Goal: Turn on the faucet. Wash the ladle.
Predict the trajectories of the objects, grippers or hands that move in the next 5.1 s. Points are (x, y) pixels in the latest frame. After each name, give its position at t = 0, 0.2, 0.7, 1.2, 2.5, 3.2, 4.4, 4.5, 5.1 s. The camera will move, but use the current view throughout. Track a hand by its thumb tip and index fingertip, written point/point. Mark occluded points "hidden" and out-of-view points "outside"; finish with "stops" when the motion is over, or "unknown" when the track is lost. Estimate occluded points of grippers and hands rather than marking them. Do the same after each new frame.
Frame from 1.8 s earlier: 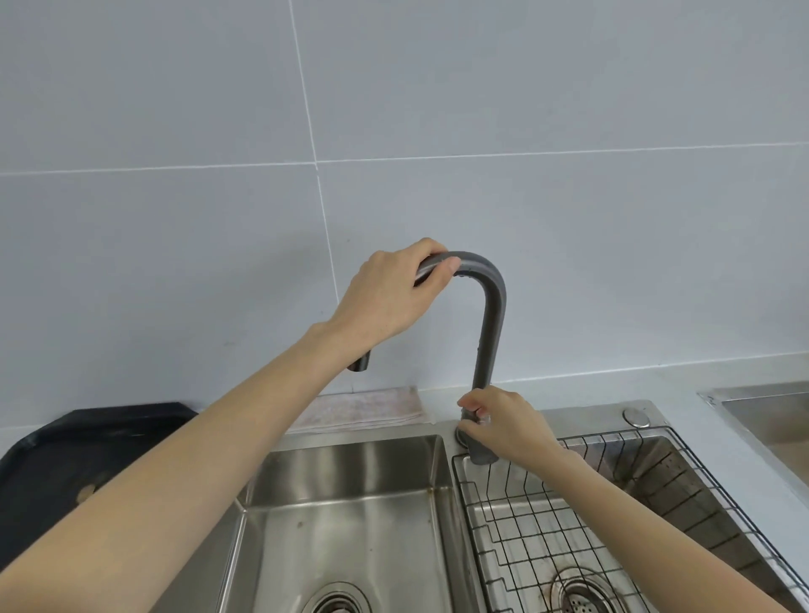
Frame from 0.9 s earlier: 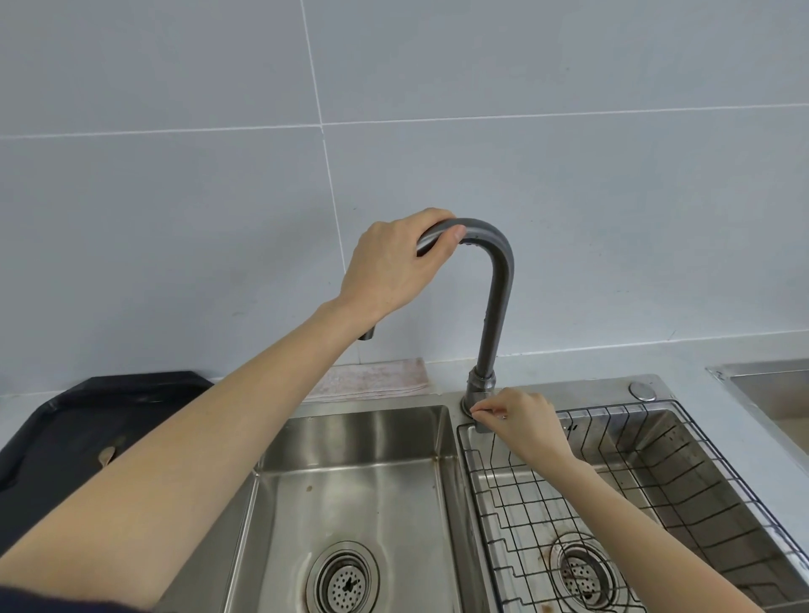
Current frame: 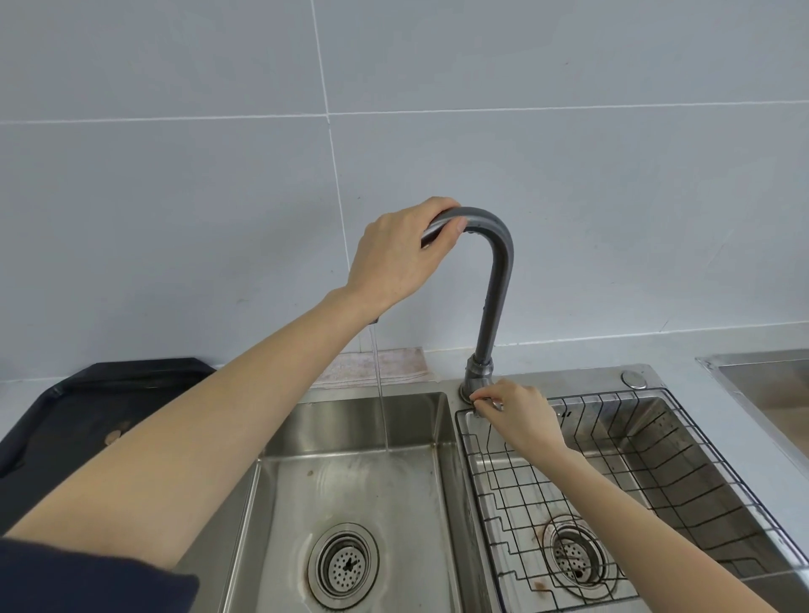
twisted metal bar spoon with fork end: (114, 439) (114, 439) (114, 439) (114, 439) (123, 520) (159, 497) (352, 464) (352, 460) (366, 447)
left hand: (457, 214)/(459, 204) (449, 222)/(455, 198) (360, 311)/(352, 244) (236, 409)/(222, 346) (113, 532)/(101, 538) (127, 515)/(132, 516) (325, 499)/(342, 499) (325, 496)/(342, 496) (337, 481)/(356, 481)
right hand: (477, 397)/(470, 391) (481, 407)/(471, 386) (447, 434)/(450, 384) (338, 465)/(345, 418) (124, 531)/(118, 524) (146, 491)/(149, 487) (374, 383)/(369, 374) (371, 372)/(371, 360) (383, 360)/(373, 363)

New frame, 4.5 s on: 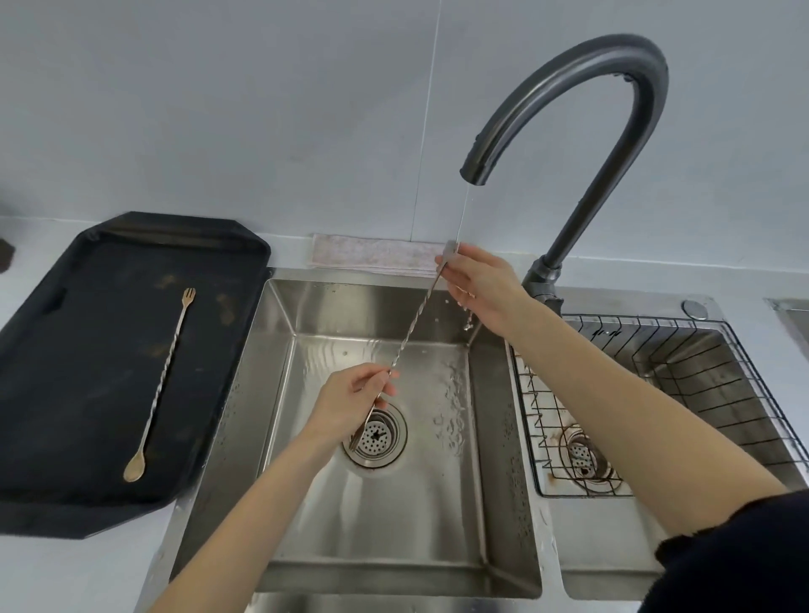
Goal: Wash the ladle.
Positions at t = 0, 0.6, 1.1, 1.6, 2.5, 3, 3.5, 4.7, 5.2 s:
twisted metal bar spoon with fork end: (404, 344) (420, 332) (420, 335) (431, 327) (457, 319) (456, 303) (449, 294) (429, 248) (390, 258)
left hand: (383, 371)/(400, 374) (397, 359)/(415, 362) (402, 360)/(415, 347) (422, 300)/(445, 312) (470, 249)/(476, 240) (469, 243)/(473, 247) (459, 243)/(469, 253) (376, 175)/(396, 179) (311, 242)/(316, 240)
right hand: (444, 255)/(443, 243) (458, 244)/(449, 245) (467, 245)/(457, 228) (443, 347)/(429, 351) (447, 370)/(442, 376) (439, 347)/(438, 354) (435, 315)/(435, 321) (456, 292)/(451, 300) (443, 260)/(438, 258)

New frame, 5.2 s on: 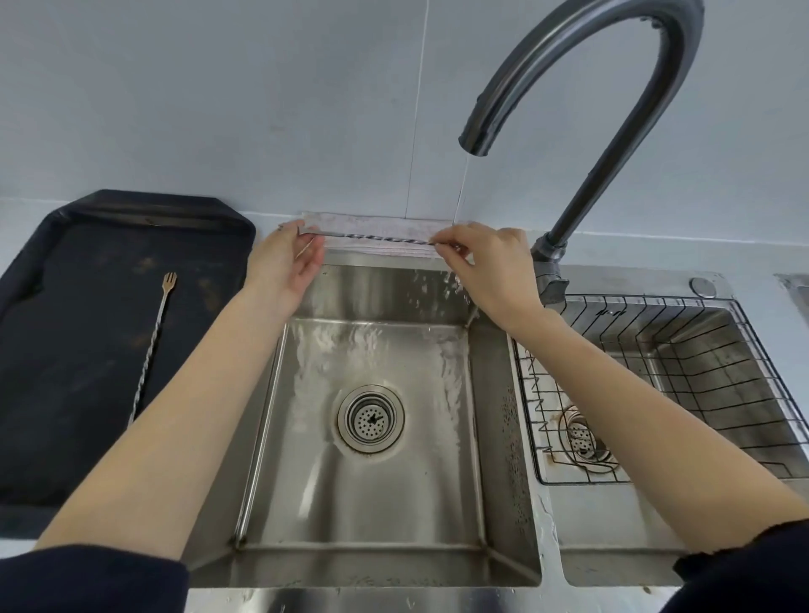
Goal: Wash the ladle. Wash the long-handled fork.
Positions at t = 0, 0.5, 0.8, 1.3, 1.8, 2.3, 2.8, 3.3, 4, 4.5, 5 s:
twisted metal bar spoon with fork end: (382, 239) (375, 277) (376, 310) (369, 373) (371, 386) (373, 385) (381, 388) stops
twisted metal bar spoon with fork end: (147, 363) (147, 363) (147, 363) (147, 363) (147, 363) (147, 363) (147, 363) (147, 363) (147, 363) (152, 369) (255, 337)
left hand: (296, 222)/(301, 219) (281, 261)/(285, 260) (291, 286)/(292, 289) (302, 360)/(301, 357) (305, 385)/(312, 380) (307, 384)/(320, 382) (317, 375)/(304, 356) (237, 360)/(232, 331) (143, 377)/(124, 373) (144, 370)/(143, 370) (251, 348)/(255, 348)
right hand: (440, 240)/(434, 237) (457, 285)/(450, 281) (453, 321)/(446, 318) (439, 373)/(434, 375) (438, 379)/(433, 381) (437, 381)/(429, 378) (424, 384)/(428, 364) (340, 373)/(341, 342) (171, 358)/(171, 348) (171, 350)/(174, 340) (259, 294)/(254, 293)

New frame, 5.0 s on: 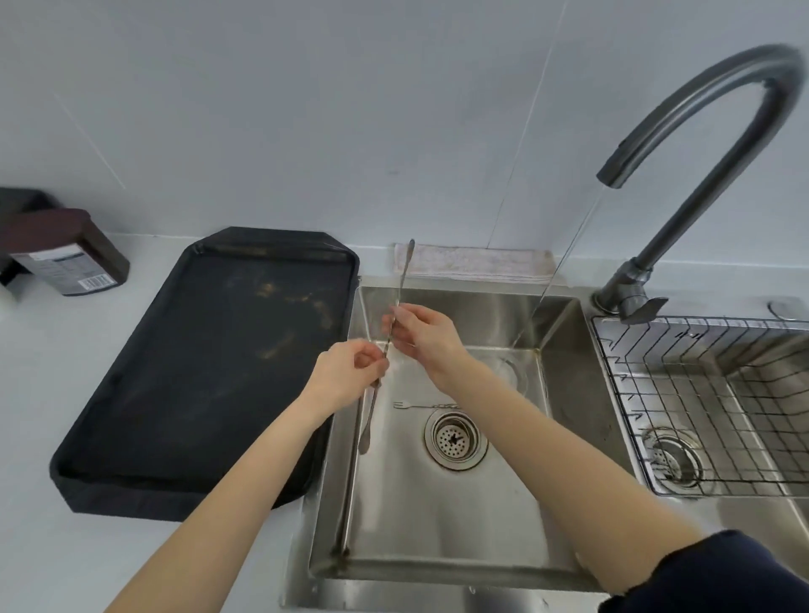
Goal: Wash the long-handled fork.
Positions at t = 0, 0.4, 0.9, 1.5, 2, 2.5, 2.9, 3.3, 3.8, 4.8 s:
twisted metal bar spoon with fork end: (387, 348) (497, 351) (535, 341) (534, 322) (559, 326) (560, 316) (574, 316) (571, 309) (577, 301) (566, 275)
left hand: (387, 356)/(388, 357) (488, 369)/(491, 372) (525, 362)/(530, 367) (519, 342)/(526, 335) (555, 320)/(585, 316) (566, 267)/(561, 274) (578, 240)/(578, 238) (575, 235)/(577, 238) (588, 236)/(589, 242) (570, 224)/(574, 230)
right hand: (393, 309)/(384, 310) (534, 278)/(529, 269) (568, 242)/(554, 238) (562, 245)/(550, 234) (556, 313)/(532, 313) (550, 362)/(552, 381) (552, 364)/(548, 376) (548, 360)/(553, 378) (552, 352)/(553, 372) (535, 280)/(532, 298)

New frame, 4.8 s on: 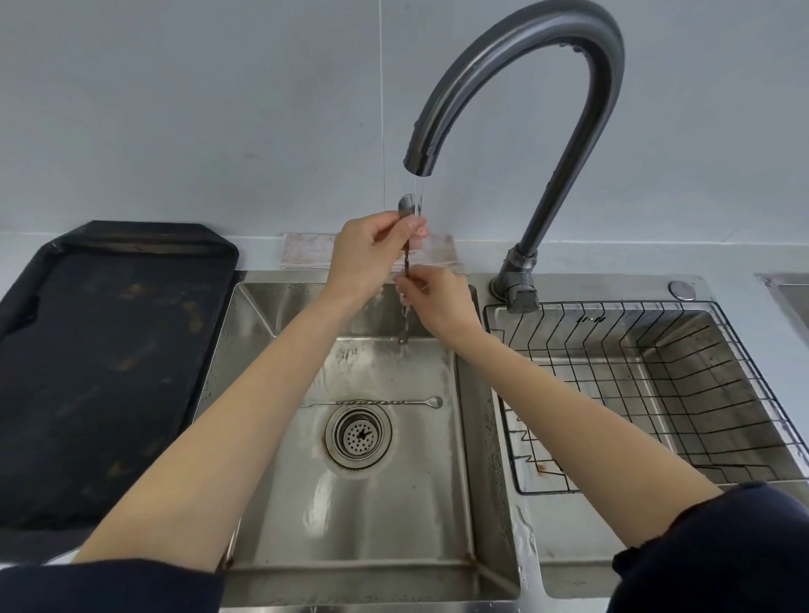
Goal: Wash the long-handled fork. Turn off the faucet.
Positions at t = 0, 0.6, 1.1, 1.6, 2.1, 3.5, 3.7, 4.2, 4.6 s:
twisted metal bar spoon with fork end: (406, 273) (359, 300) (360, 370) (365, 422) (360, 430) stops
left hand: (412, 215)/(424, 220) (293, 262)/(291, 256) (293, 350)/(288, 347) (297, 409)/(297, 399) (300, 403)/(306, 398) (502, 65)/(481, 48) (488, 58)/(477, 66) (481, 64)/(476, 64) (465, 105)/(464, 56)
right hand: (400, 274)/(402, 293) (411, 325)/(408, 331) (423, 386)/(421, 389) (425, 426)/(422, 427) (427, 433)/(418, 437) (532, 298)/(529, 278) (524, 294)/(520, 286) (527, 268)/(522, 268) (525, 254)/(516, 237)

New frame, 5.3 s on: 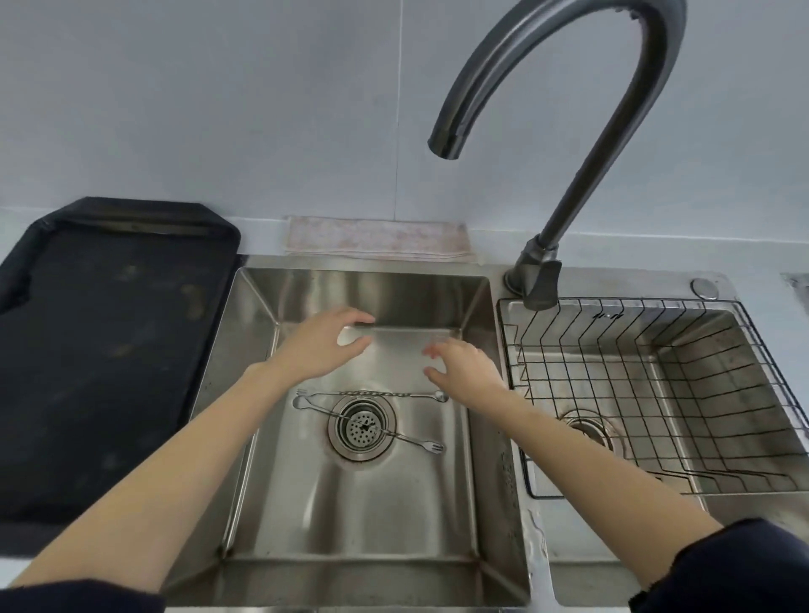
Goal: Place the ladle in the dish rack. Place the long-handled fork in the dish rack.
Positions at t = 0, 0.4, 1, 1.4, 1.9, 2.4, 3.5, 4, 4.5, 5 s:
twisted metal bar spoon with fork end: (368, 426) (368, 426) (369, 421) (371, 418) (393, 396) (508, 402) (644, 382) (632, 386) (649, 400) (649, 400)
left hand: (372, 340)/(374, 321) (357, 404)/(363, 396) (360, 442)/(359, 432) (358, 410)/(361, 408) (360, 390)/(363, 383) (460, 388)/(458, 383) (582, 372)/(575, 374) (572, 379)/(567, 376) (585, 371)/(579, 354) (474, 376)/(474, 350)
right hand: (424, 367)/(421, 351) (410, 409)/(406, 405) (399, 424)/(399, 422) (407, 414)/(400, 413) (449, 383)/(435, 375) (588, 383)/(573, 377) (687, 375)/(666, 372) (673, 382)/(655, 379) (678, 393)/(651, 379) (567, 391)/(542, 366)

